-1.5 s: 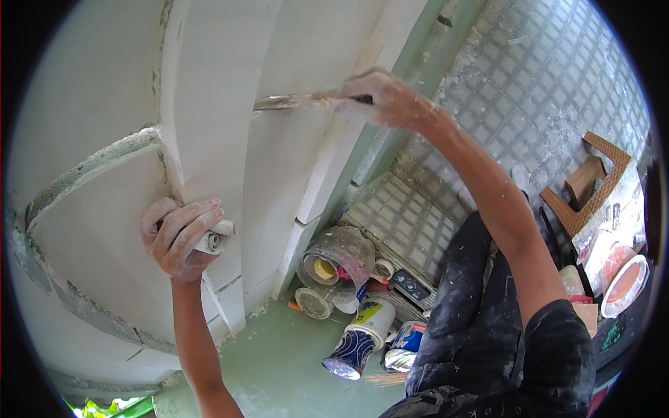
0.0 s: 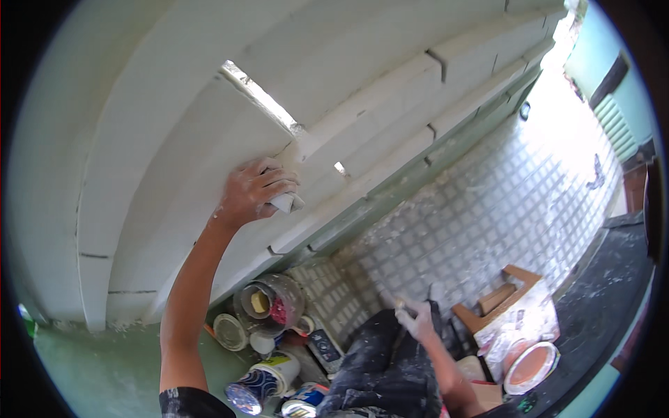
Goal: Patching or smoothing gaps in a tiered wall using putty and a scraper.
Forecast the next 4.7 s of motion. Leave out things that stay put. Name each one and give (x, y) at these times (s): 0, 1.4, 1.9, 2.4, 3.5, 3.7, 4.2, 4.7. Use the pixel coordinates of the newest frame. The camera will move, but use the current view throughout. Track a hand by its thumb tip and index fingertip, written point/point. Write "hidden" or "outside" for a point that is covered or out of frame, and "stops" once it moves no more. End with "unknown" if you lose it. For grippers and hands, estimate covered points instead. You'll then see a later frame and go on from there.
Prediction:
metal putty scraper with black handle: (398, 304) (458, 255) (351, 188) (358, 209) (368, 168) (366, 163) (378, 158) (358, 161)
rolled sheet of white sandpaper: (285, 201) (276, 181) (284, 187) (279, 192) (283, 189) (285, 191) stops
left hand: (278, 199)/(290, 189) (278, 178)/(278, 158) (286, 186)/(290, 168) (278, 189)/(284, 170) (278, 193)/(289, 169) (277, 196)/(289, 170) (289, 192)/(287, 177) (287, 192)/(286, 175)
right hand: (396, 313)/(397, 296) (462, 272)/(460, 253) (361, 208)/(361, 192) (360, 220)/(356, 199) (373, 161)/(377, 158) (377, 144)/(376, 152) (442, 151)/(404, 156) (411, 148)/(377, 160)

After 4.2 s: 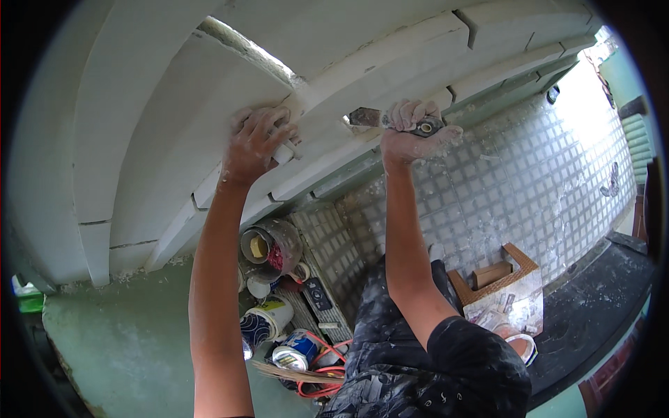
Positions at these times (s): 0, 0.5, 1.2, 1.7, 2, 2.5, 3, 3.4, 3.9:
metal putty scraper with black handle: (389, 120) (365, 122) (362, 121) (433, 245) (427, 280) (444, 321) (458, 256) (522, 207) (544, 109)
rolled sheet of white sandpaper: (283, 150) (282, 150) (281, 149) (280, 149) (298, 158) (413, 318) (432, 287) (497, 219) (536, 140)
left hand: (290, 146)/(287, 131) (287, 145)/(287, 128) (287, 146)/(288, 127) (273, 140)/(283, 126) (302, 145)/(307, 131) (418, 330)/(426, 320) (428, 268)/(440, 266) (498, 205)/(504, 190) (542, 132)/(532, 125)
right hand: (461, 125)/(418, 122) (427, 116)/(387, 122) (390, 106)/(368, 122) (422, 235)/(422, 247) (418, 268)/(421, 270) (440, 312)/(445, 310) (455, 270)/(457, 254) (522, 239)/(515, 216) (564, 141)/(558, 130)

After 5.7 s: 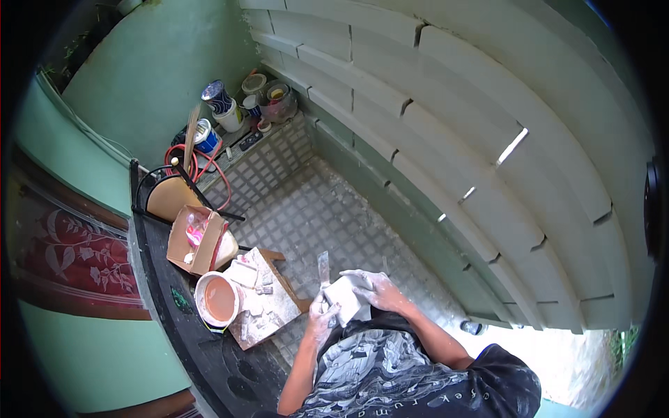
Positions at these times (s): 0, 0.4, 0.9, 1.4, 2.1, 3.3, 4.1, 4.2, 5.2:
metal putty scraper with black handle: (325, 286) (338, 298) (374, 308) (384, 301) (407, 291) (417, 293) (392, 321) (391, 322) (387, 262)
rolled sheet of white sandpaper: (347, 299) (373, 315) (403, 321) (552, 308) (599, 301) (531, 316) (505, 278) (504, 275) (396, 279)
left hand: (339, 304)/(334, 290) (358, 321)/(350, 309) (386, 329)/(383, 318) (394, 309)/(394, 303) (412, 298)/(412, 291) (422, 306)/(423, 299) (406, 330)/(400, 321) (405, 330)/(400, 321) (407, 287)/(398, 274)
right hand: (355, 290)/(345, 274) (380, 315)/(377, 298) (420, 322)/(416, 303) (547, 307)/(554, 303) (599, 301)/(604, 296) (532, 316)/(535, 313) (505, 287)/(508, 276) (502, 284)/(506, 271) (421, 279)/(433, 268)

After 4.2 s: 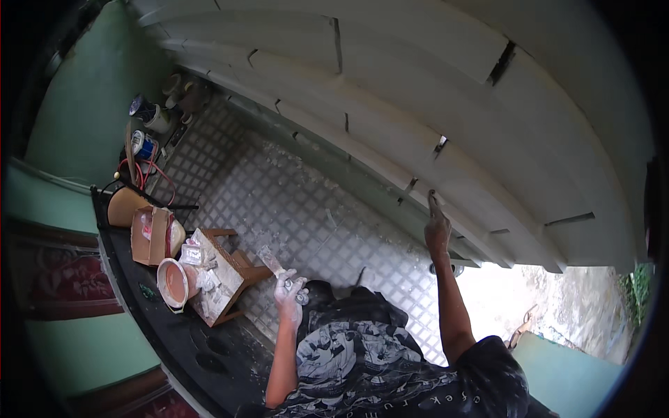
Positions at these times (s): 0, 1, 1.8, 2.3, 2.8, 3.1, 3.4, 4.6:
metal putty scraper with black handle: (280, 273) (270, 210) (276, 163) (274, 170) (252, 171) (289, 201) (308, 194) (354, 128)
rolled sheet of white sandpaper: (433, 204) (281, 226) (283, 188) (275, 139) (259, 97) (281, 72) (307, 78) (310, 82)
left hand: (299, 281)/(292, 271) (292, 233)/(285, 221) (286, 189)/(282, 178) (276, 138)/(270, 127) (259, 97)/(257, 81) (283, 81)/(283, 67) (309, 85)/(313, 82) (307, 88)/(313, 86)
right hand: (432, 215)/(435, 199) (296, 221)/(309, 207) (270, 201)/(291, 197) (273, 180)/(283, 177) (255, 202)/(256, 191) (274, 229)/(281, 221) (338, 193)/(340, 192) (351, 131)/(368, 136)

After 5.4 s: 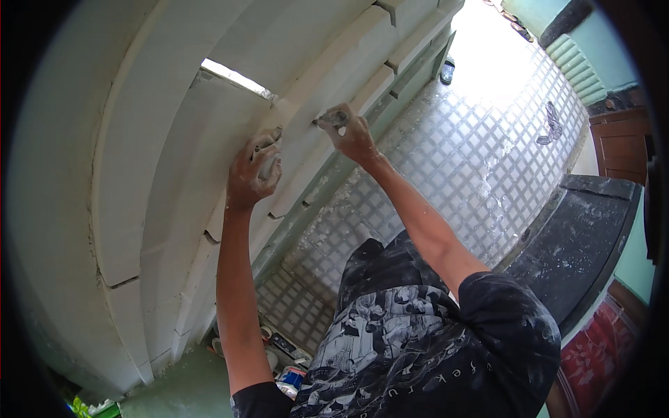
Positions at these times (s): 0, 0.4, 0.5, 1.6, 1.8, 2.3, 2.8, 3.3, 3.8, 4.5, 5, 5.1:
metal putty scraper with black handle: (331, 119) (338, 111) (333, 119) (340, 113) (336, 117) (342, 115) (338, 110) (339, 111) (335, 115) (337, 106) stops
right hand: (321, 121)/(330, 111) (328, 114)/(338, 109) (326, 116)/(337, 111) (335, 113)/(345, 109) (330, 118)/(339, 112) (335, 115)/(345, 110) (335, 107)/(345, 106) (331, 109)/(340, 107) (331, 111)/(338, 108) (329, 104)/(340, 102) stops

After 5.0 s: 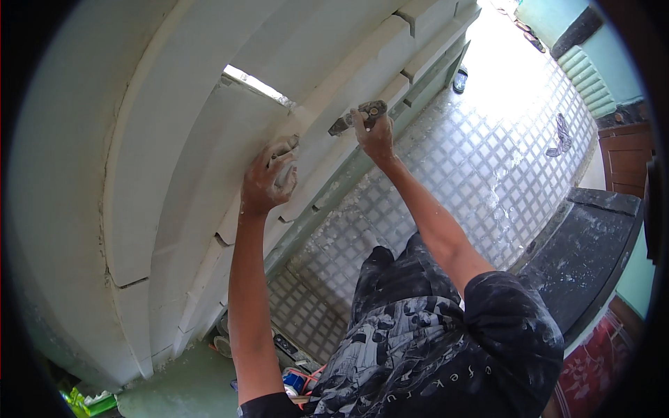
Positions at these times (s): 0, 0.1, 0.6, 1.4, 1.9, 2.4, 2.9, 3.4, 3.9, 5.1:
metal putty scraper with black handle: (355, 117) (354, 114) (355, 116) (347, 128) (356, 125) (372, 120) (357, 132) (358, 127) (348, 122) (391, 183)
rolled sheet of white sandpaper: (283, 164) (284, 164) (283, 165) (284, 164) (285, 165) (285, 166) (286, 165) (288, 165) (290, 163) (299, 157)
left hand: (289, 170)/(292, 158) (290, 170)/(293, 157) (290, 170)/(291, 159) (290, 170)/(292, 160) (291, 171)/(292, 158) (291, 168)/(293, 155) (290, 169)/(293, 158) (292, 169)/(294, 159) (294, 168)/(294, 156) (303, 160)/(302, 148)
right hand: (350, 115)/(360, 112) (350, 113)/(360, 109) (350, 117)/(360, 113) (340, 125)/(351, 118) (351, 121)/(360, 117) (365, 117)/(375, 115) (353, 127)/(365, 125) (351, 125)/(361, 123) (342, 125)/(353, 117) (391, 174)/(384, 175)

